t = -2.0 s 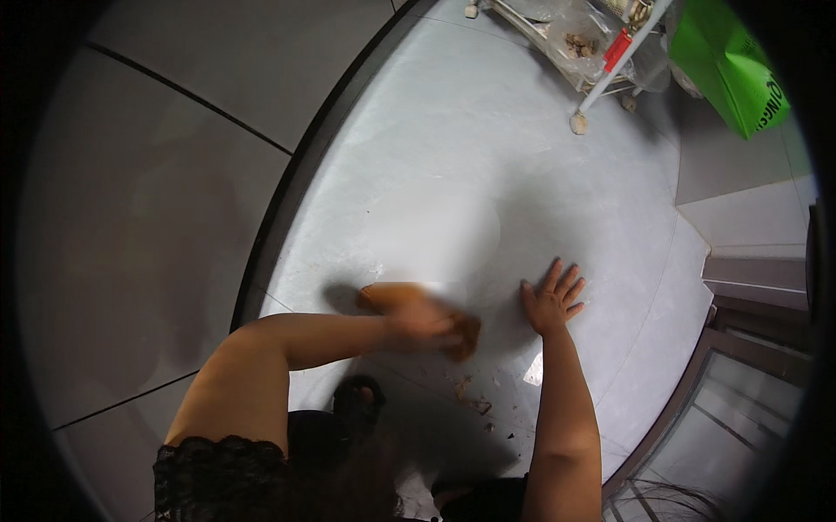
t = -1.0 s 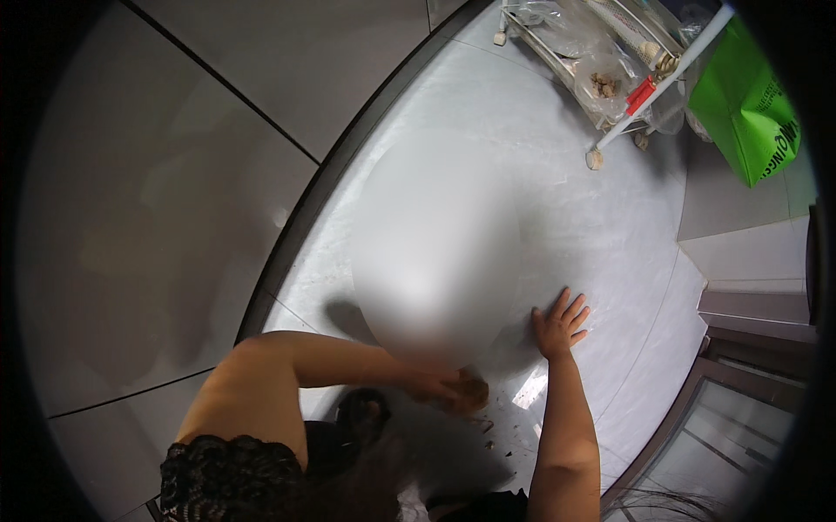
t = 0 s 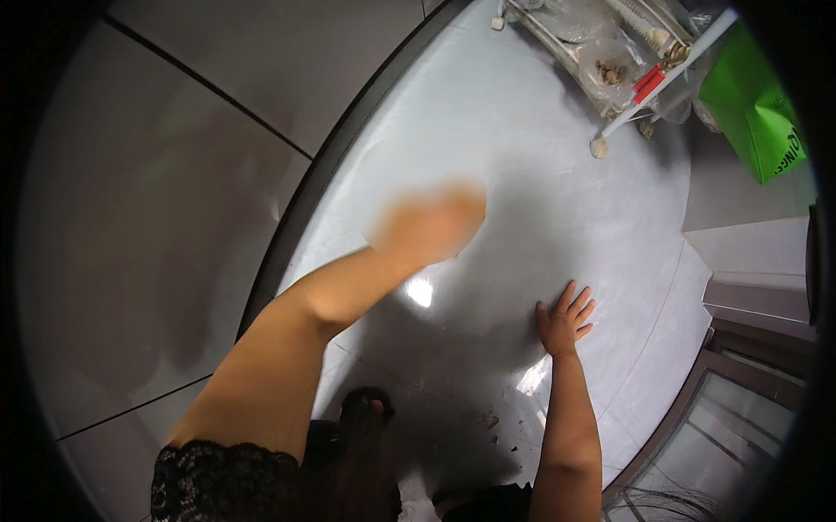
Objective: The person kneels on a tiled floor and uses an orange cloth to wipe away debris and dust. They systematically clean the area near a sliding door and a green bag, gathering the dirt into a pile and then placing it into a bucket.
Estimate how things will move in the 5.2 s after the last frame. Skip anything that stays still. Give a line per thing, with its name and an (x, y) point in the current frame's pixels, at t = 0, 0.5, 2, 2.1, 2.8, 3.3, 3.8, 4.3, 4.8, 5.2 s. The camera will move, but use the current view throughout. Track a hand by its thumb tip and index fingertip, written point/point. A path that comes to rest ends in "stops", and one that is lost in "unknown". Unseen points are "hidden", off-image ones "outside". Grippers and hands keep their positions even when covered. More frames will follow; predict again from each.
orange cloth: (438, 213) (442, 242) (423, 334) (428, 344) (421, 271) (388, 214) (383, 237) (379, 138) (390, 322) (313, 241)
left hand: (468, 223)/(460, 222) (469, 250)/(459, 241) (425, 340)/(434, 329) (427, 346)/(436, 336) (439, 298)/(442, 289) (393, 226)/(386, 214) (383, 245)/(379, 223) (392, 144)/(378, 125) (414, 322)/(426, 313) (322, 254)/(313, 242)

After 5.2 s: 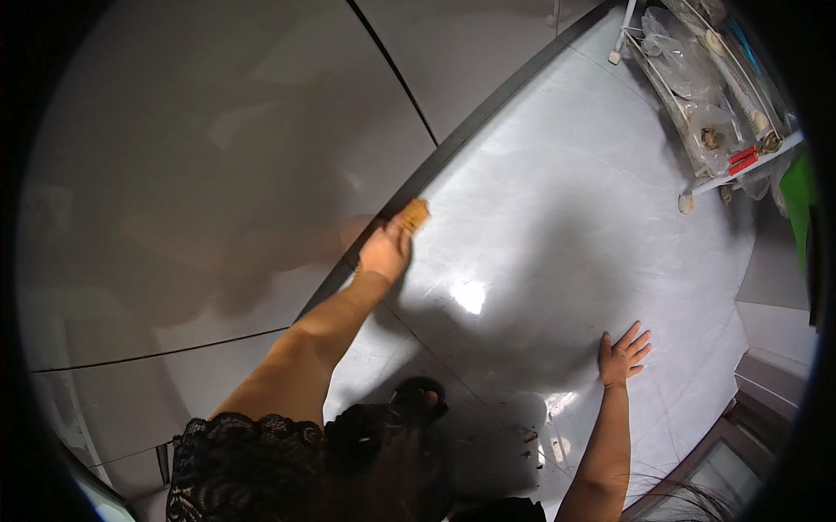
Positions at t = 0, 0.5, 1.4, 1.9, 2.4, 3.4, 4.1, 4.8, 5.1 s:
orange cloth: (404, 223) (379, 265) (401, 228) (410, 229) (412, 209) (551, 356) (579, 355) (614, 328) (651, 218)
left hand: (410, 238)/(403, 224) (385, 265)/(381, 247) (398, 235)/(391, 237) (418, 239)/(410, 232) (426, 225)/(417, 213) (544, 367)/(559, 368) (577, 354)/(587, 356) (619, 325)/(630, 325) (644, 252)/(657, 228)

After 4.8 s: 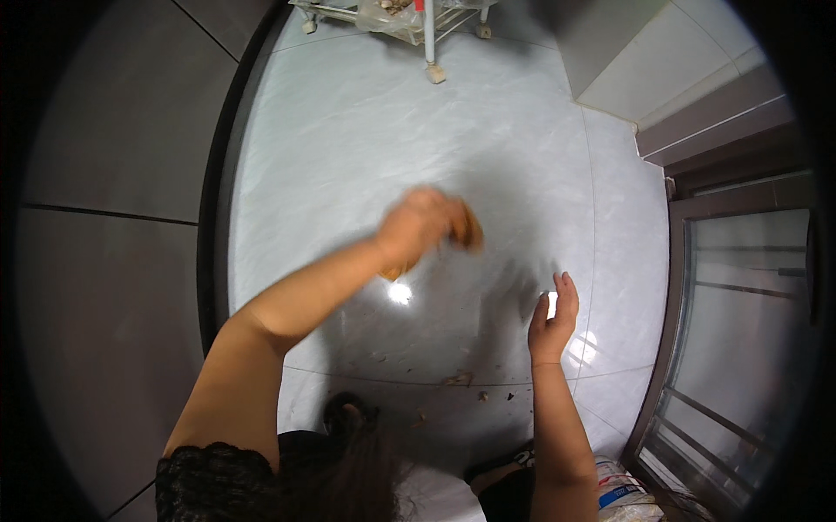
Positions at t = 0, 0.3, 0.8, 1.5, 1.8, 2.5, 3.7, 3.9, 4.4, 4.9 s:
orange cloth: (444, 231) (414, 115) (525, 264) (507, 154) (519, 291) (523, 174) (595, 314) (567, 335) (625, 309) (572, 365)
left hand: (446, 224)/(459, 215) (432, 146)/(429, 117) (505, 290)/(536, 286) (511, 188)/(531, 163) (506, 323)/(530, 321) (526, 203)/(538, 195) (554, 323)/(575, 307) (527, 346)/(542, 344) (581, 325)/(600, 307) (544, 374)/(556, 351)
right hand: (546, 298)/(556, 275) (559, 301)/(570, 280) (574, 307)/(586, 288) (564, 315)/(580, 297) (585, 316)/(598, 298) (558, 356)/(560, 334) (594, 335)/(604, 319) (571, 361)/(573, 355) (616, 342)/(625, 329) (582, 370)/(593, 358)

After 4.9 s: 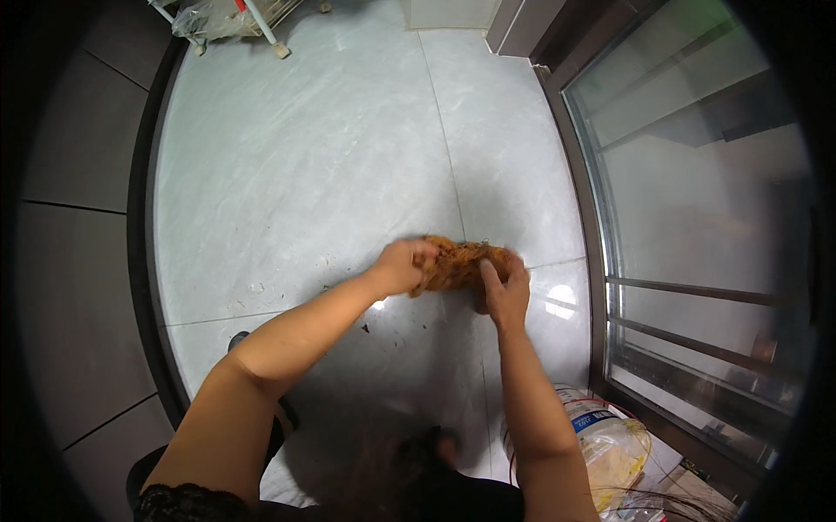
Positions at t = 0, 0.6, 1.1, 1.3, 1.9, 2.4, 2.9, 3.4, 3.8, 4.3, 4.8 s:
orange cloth: (461, 266) (451, 254) (500, 161) (413, 226) (449, 121) (399, 246) (421, 207) (367, 263) (506, 253) (353, 286) (496, 327)
pile of dirt and scraps: (353, 313) (353, 313) (353, 313) (353, 313) (353, 313) (353, 313) (353, 313) (353, 313) (353, 313) (289, 331) (296, 336)
left hand: (425, 280)/(437, 254) (418, 229)/(416, 207) (338, 239)/(329, 192) (340, 239)/(330, 191) (343, 237)/(333, 192) (273, 231)/(273, 213) (305, 228)/(304, 213) (270, 303)/(275, 277) (250, 316)/(236, 293) (257, 307)/(226, 287) (276, 341)/(246, 307)
right hand: (474, 269)/(493, 258) (436, 258)/(442, 238) (478, 177)/(492, 165) (409, 257)/(408, 235) (441, 142)/(445, 134) (420, 257)/(410, 231) (424, 247)/(418, 227) (373, 302)/(366, 288) (507, 273)/(511, 253) (351, 322)/(349, 299) (478, 336)/(493, 322)

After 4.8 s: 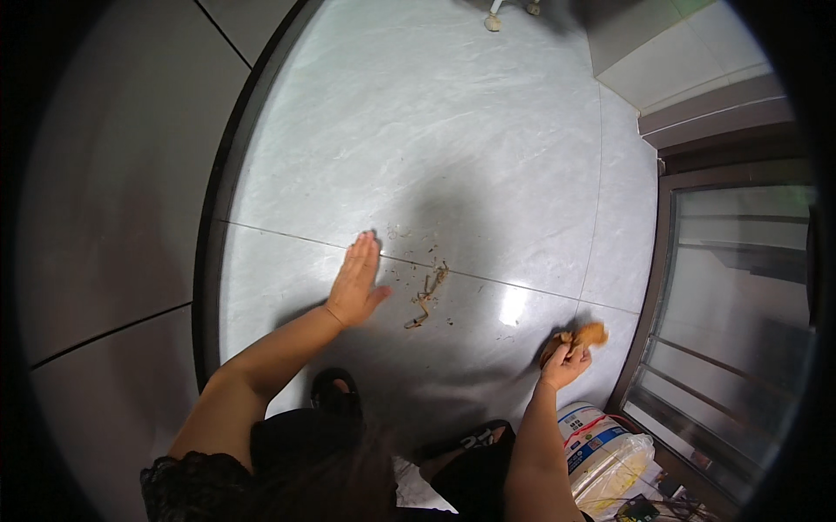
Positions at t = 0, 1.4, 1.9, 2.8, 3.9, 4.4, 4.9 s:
orange cloth: (575, 341) (495, 281) (583, 250) (485, 155) (363, 220) (467, 131) (320, 249)
left hand: (389, 289)/(377, 242) (401, 275)/(400, 230) (384, 275)/(373, 225) (378, 297)/(369, 234) (361, 308)/(353, 256) (357, 301)/(348, 266) (328, 295)/(325, 281)
right hand: (560, 343)/(572, 336) (493, 303)/(503, 293) (566, 261)/(569, 254) (476, 186)/(473, 166) (376, 253)/(360, 239) (458, 148)/(454, 133) (335, 265)/(323, 265)

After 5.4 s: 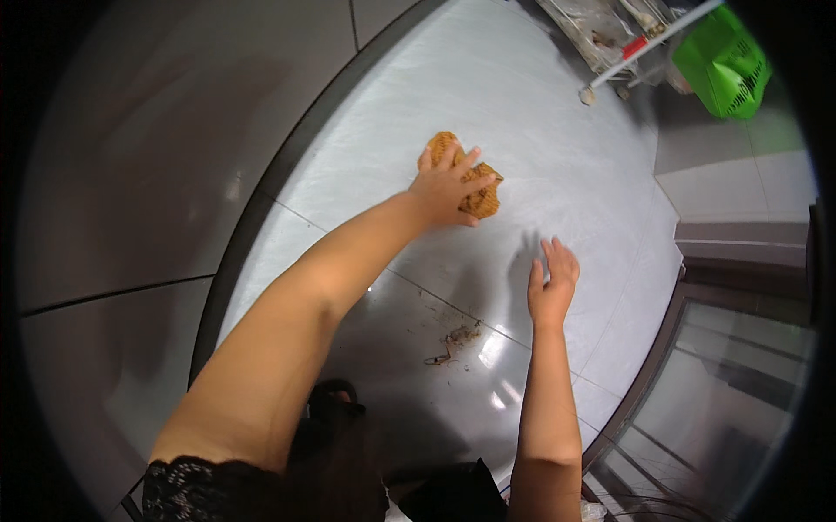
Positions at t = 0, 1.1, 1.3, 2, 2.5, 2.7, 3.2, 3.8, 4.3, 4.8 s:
orange cloth: (465, 176) (426, 234) (441, 273) (401, 253) (438, 277) (435, 262) (427, 253) (453, 286) (581, 423) (603, 476)
white bucket with plastic liner: (590, 512) (590, 512) (590, 512) (590, 512) (590, 512) (590, 512) (590, 512) (560, 520) outside outside
left hand: (468, 218)/(488, 177) (422, 252)/(435, 232) (423, 269)/(442, 249) (382, 277)/(386, 249) (427, 291)/(437, 265) (435, 277)/(437, 251) (427, 272)/(429, 248) (443, 295)/(454, 269) (554, 438)/(588, 423) (603, 485)/(613, 463)
right hand: (535, 265)/(539, 244) (521, 346)/(531, 329) (522, 310)/(543, 289) (478, 348)/(502, 326) (539, 449)/(552, 430) (548, 465)/(563, 448) (567, 487)/(594, 470) (540, 521)/outside (549, 511)/(561, 518) (548, 506)/(559, 510)

